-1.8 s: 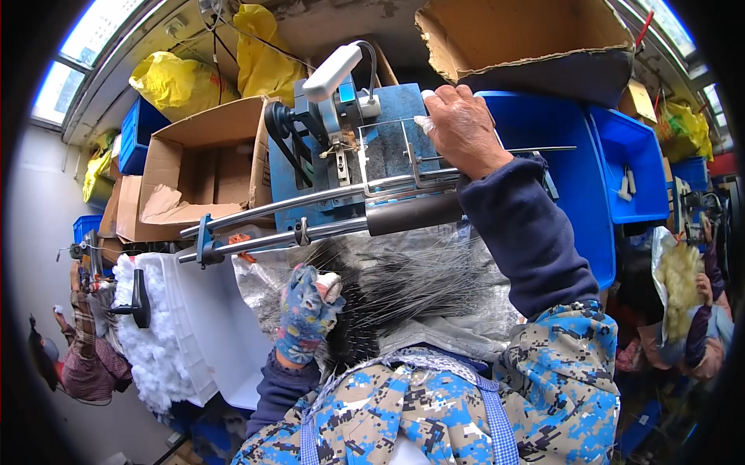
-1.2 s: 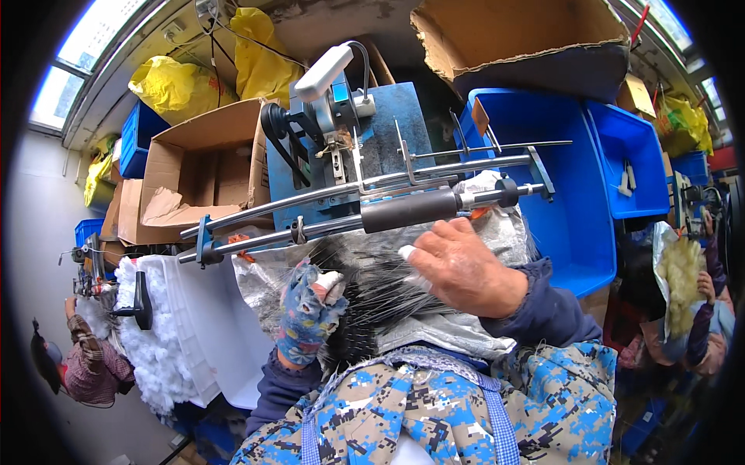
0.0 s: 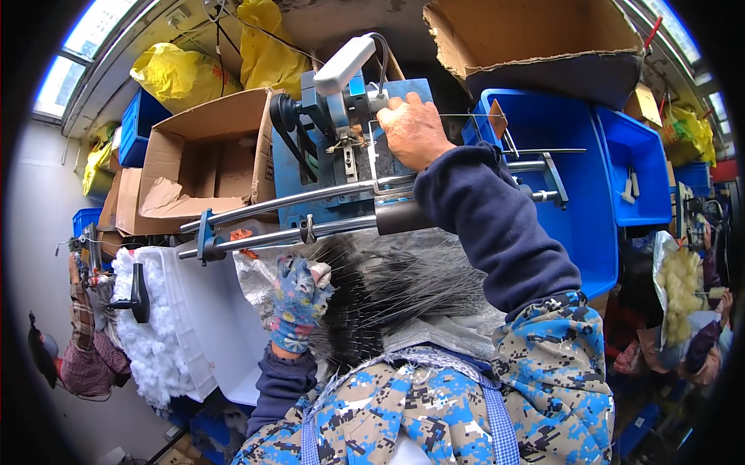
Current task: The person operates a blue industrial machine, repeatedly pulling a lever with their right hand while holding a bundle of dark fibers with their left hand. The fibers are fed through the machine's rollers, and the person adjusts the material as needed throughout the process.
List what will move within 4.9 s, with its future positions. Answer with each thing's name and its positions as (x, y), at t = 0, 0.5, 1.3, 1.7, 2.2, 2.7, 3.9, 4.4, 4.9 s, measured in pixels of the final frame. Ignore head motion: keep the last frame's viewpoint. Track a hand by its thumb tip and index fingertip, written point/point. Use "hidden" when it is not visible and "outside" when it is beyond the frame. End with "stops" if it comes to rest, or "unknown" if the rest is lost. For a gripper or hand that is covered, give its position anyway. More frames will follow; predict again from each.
left hand: (325, 282)/(325, 268) (332, 285)/(336, 271) (339, 283)/(342, 272) (341, 284)/(346, 273) (339, 290)/(343, 280) (352, 287)/(357, 280) (338, 287)/(338, 274) (363, 296)/(357, 279) (328, 285)/(311, 255)
right hand: (391, 128)/(388, 125) (388, 129)/(387, 128) (390, 128)/(387, 125) (386, 128)/(383, 126) (411, 152)/(416, 122) (400, 161)/(413, 125) (457, 131)/(454, 129) (379, 279)/(361, 271) (399, 127)/(397, 123)

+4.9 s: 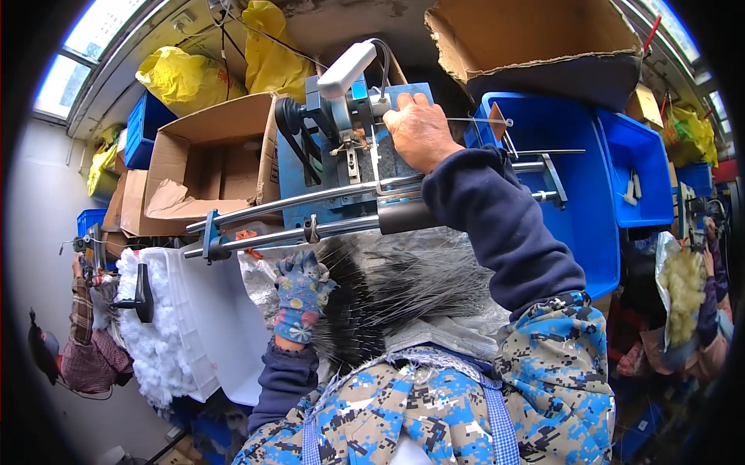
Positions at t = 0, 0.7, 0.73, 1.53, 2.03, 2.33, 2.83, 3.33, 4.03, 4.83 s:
thin wire brush with dark bristles: (449, 119) (435, 115) (436, 115) (454, 130) (444, 118) (444, 119) (440, 115) (429, 116) (424, 118) hidden
left hand: (330, 288)/(312, 258) (325, 287)/(325, 275) (327, 288)/(327, 276) (342, 288)/(345, 279) (346, 287)/(349, 278) (347, 285)/(350, 278) (351, 287)/(353, 278) (357, 287)/(364, 279) (341, 292)/(343, 283) (366, 295)/(366, 277)
right hand: (395, 131)/(393, 127) (386, 129)/(382, 128) (387, 129)/(384, 128) (397, 138)/(404, 120) (395, 132)/(393, 128) (396, 133)/(393, 128) (393, 129)/(391, 126) (403, 164)/(415, 129) (406, 165)/(416, 134) (371, 287)/(361, 273)

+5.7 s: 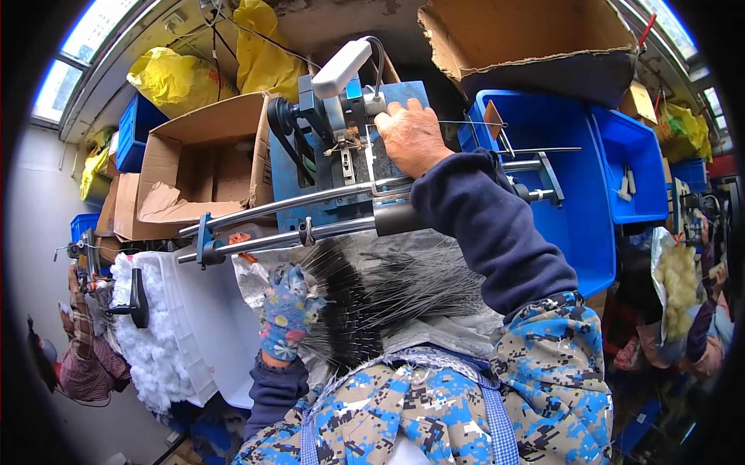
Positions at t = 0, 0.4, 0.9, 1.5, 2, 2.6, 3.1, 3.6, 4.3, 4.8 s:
sliding metal carriage with black roller grip: (418, 216) (418, 216) (418, 216) (418, 214) (361, 223) (418, 214) stops
thin wire brush with dark bristles: (442, 122) (443, 123) (442, 113) (427, 115) (376, 122) (420, 117) (437, 165) hidden hidden hidden
left hand: (314, 298)/(307, 279) (328, 289)/(325, 274) (336, 291)/(335, 277) (346, 293)/(348, 284) (343, 300)/(342, 287) (338, 296)/(337, 278) (331, 302)/(326, 287) (347, 309)/(340, 286) (321, 295)/(301, 266) (324, 298)/(313, 272)
right hand: (389, 133)/(388, 128) (393, 132)/(387, 127) (393, 129)/(388, 122) (404, 159)/(416, 122) (348, 169)/(365, 129) (424, 136)/(430, 113) (475, 184)/(465, 184) (342, 306)/(331, 294) (391, 126)/(389, 123) (391, 129)/(386, 126)

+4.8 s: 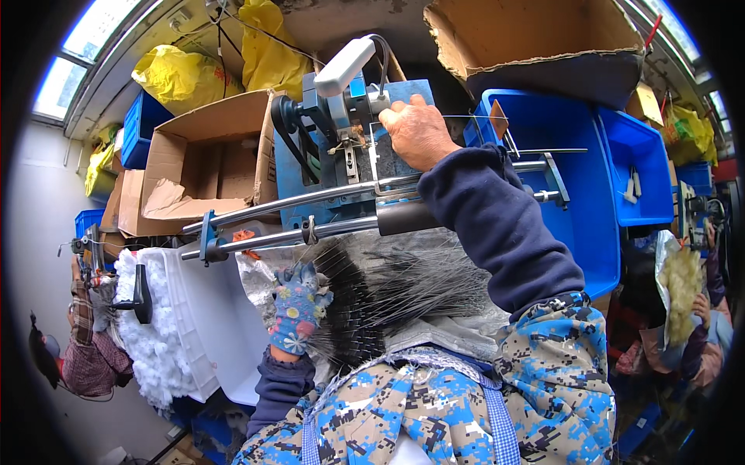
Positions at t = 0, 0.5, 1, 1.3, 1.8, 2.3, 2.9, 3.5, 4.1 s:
sliding metal carriage with black roller grip: (421, 215) (421, 215) (423, 215) (415, 215) (357, 223) (422, 214) stops
thin wire brush with dark bristles: (446, 115) (442, 114) (432, 114) (425, 115) (375, 120) (425, 116) hidden hidden hidden
left hand: (327, 297)/(316, 271) (333, 298)/(333, 282) (354, 293)/(357, 283) (352, 299)/(353, 287) (345, 304)/(347, 289) (342, 294)/(344, 281) (349, 306)/(341, 285) (350, 295)/(354, 286) (355, 293)/(362, 285)
right hand: (395, 128)/(390, 124) (389, 125)/(384, 124) (412, 160)/(423, 122) (401, 161)/(414, 124) (347, 171)/(364, 130) (431, 139)/(435, 114) (426, 275)/(412, 255) (424, 132)/(414, 125) (396, 132)/(392, 128)

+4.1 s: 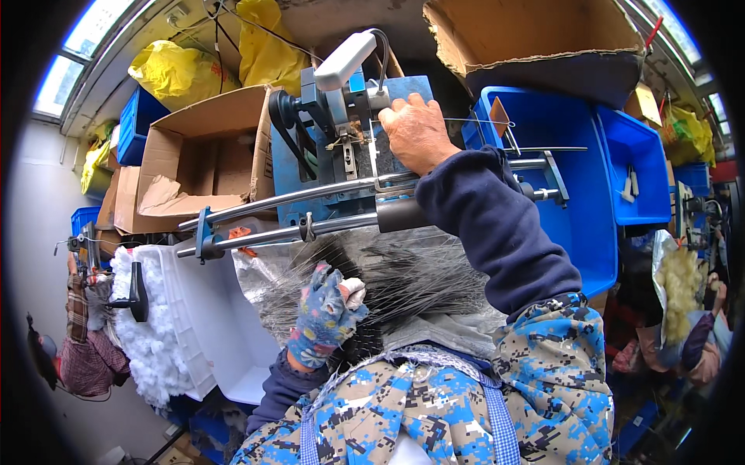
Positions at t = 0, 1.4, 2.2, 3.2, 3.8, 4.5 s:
sliding metal carriage with black roller grip: (420, 213) (420, 213) (401, 216) (426, 215) stops
thin wire brush with dark bristles: (448, 120) (442, 110) (408, 113) (425, 106) hidden hidden
left hand: (352, 291)/(359, 282) (361, 298)/(366, 288) (341, 298)/(345, 288) (306, 314)/(306, 296) (335, 300)/(321, 283) (345, 294)/(344, 284)
right hand: (394, 128)/(390, 124) (393, 122)/(391, 117) (383, 157)/(399, 119) (446, 116)/(441, 112) (368, 299)/(359, 279) (432, 236)/(428, 224)

